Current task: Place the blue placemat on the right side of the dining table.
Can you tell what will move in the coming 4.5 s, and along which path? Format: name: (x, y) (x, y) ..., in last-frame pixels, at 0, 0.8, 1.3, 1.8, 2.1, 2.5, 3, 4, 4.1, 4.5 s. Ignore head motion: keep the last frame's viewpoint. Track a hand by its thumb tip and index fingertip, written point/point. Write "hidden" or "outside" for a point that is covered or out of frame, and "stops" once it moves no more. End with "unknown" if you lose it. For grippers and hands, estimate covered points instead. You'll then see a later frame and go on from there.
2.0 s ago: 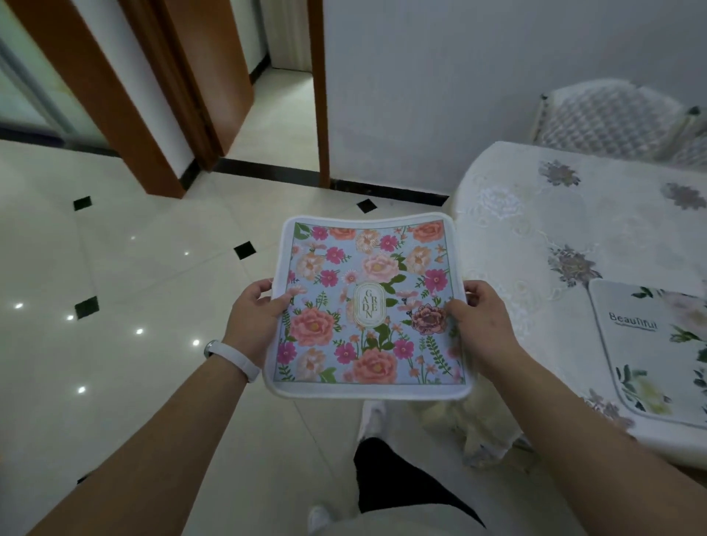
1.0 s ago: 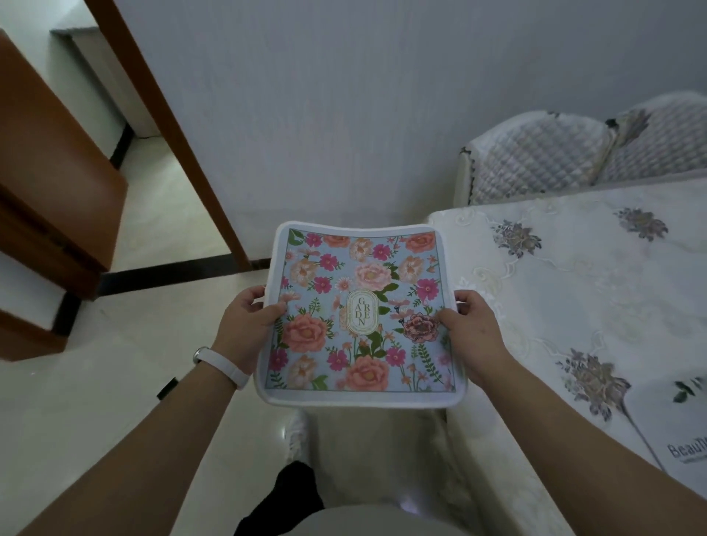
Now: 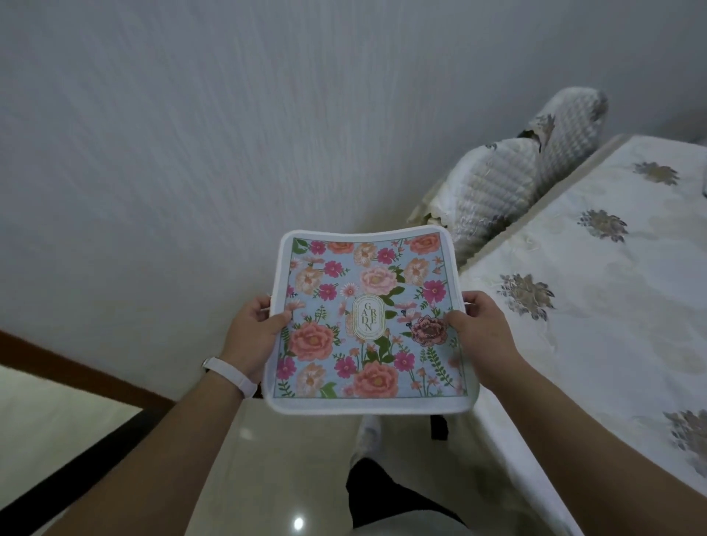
blue floral placemat: (369, 317) (446, 178) (493, 165) (536, 183) (551, 199) (580, 219) (596, 252) (569, 285) stops
left hand: (289, 312)/(285, 305) (397, 147)/(394, 142) (462, 116)/(464, 113) (520, 121)/(524, 118) (549, 131)/(553, 132) (594, 151)/(599, 151) (638, 191)/(645, 193) (614, 235)/(617, 239) (609, 234)/(613, 236) (564, 224)/(592, 232)
right hand: (448, 309)/(450, 302) (510, 183)/(514, 180) (536, 168)/(543, 169) (559, 180)/(569, 183) (568, 204)/(579, 208) (594, 230)/(605, 235) (588, 248)/(595, 255) (553, 288)/(558, 296) (551, 290)/(557, 299) (527, 265)/(538, 287)

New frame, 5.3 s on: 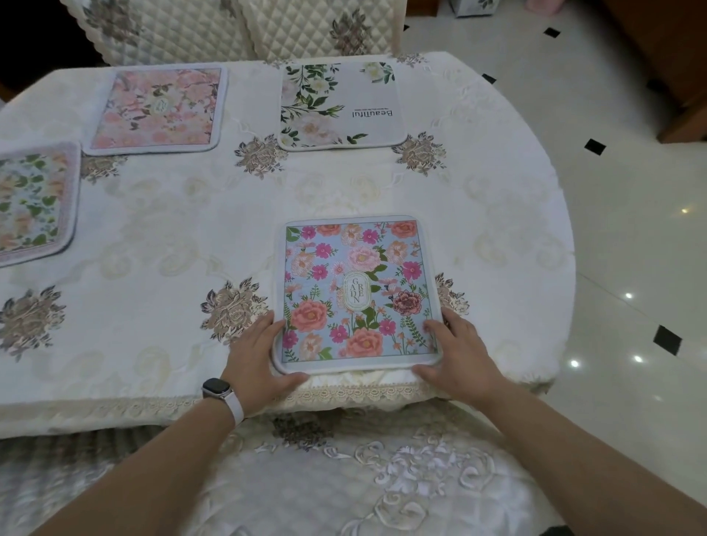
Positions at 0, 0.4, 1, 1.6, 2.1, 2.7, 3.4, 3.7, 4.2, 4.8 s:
left hand: (309, 374)/(281, 319) (309, 372)/(283, 317) (307, 374)/(285, 327) (304, 340)/(290, 305) (547, 309)/(503, 277) outside outside/(704, 62) outside/(687, 6) outside outside
right hand: (413, 368)/(426, 320) (414, 367)/(426, 322) (414, 367)/(426, 322) (434, 331)/(445, 300) (637, 290)/(616, 269) outside outside outside outside outside

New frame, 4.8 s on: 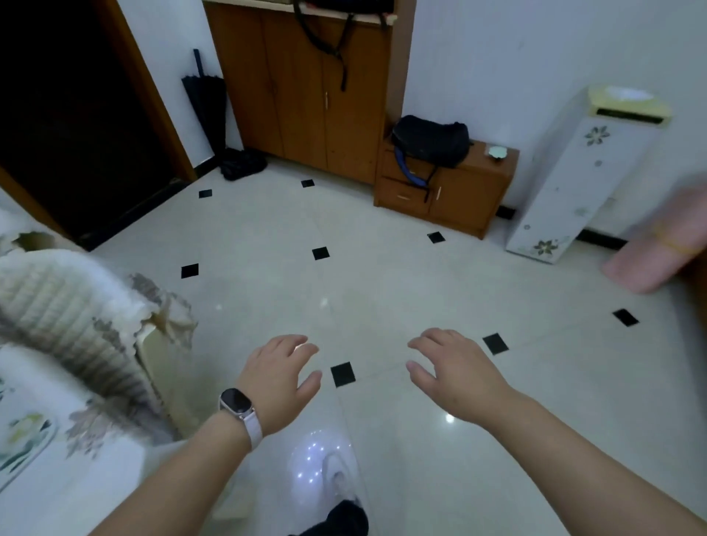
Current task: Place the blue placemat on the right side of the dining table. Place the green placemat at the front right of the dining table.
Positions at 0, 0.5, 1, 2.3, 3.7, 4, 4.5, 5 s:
left hand: (316, 375)/(311, 358) (250, 225)/(245, 223) (213, 155)/(200, 162) outside outside outside outside outside
right hand: (410, 361)/(410, 348) (318, 204)/(318, 200) (265, 133)/(261, 134) (26, 99)/(20, 105) outside outside outside outside

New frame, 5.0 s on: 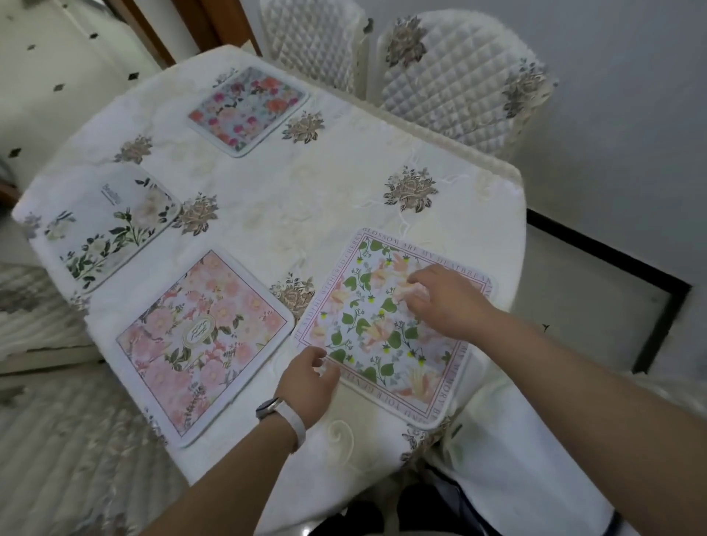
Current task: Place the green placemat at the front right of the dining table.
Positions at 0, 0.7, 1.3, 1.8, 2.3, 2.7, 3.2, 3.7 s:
left hand: (337, 363)/(328, 353) (338, 379)/(318, 370) (338, 372)/(319, 356) (338, 374)/(321, 352) (387, 396)/(365, 358) (433, 441)/(407, 389) (429, 429)/(410, 376) (431, 443)/(414, 398)
right hand: (408, 293)/(408, 276) (431, 258)/(435, 247) (455, 268)/(453, 256) (458, 272)/(454, 259) (457, 298)/(453, 277) (483, 341)/(474, 296) (487, 348)/(466, 297) (487, 351)/(463, 306)

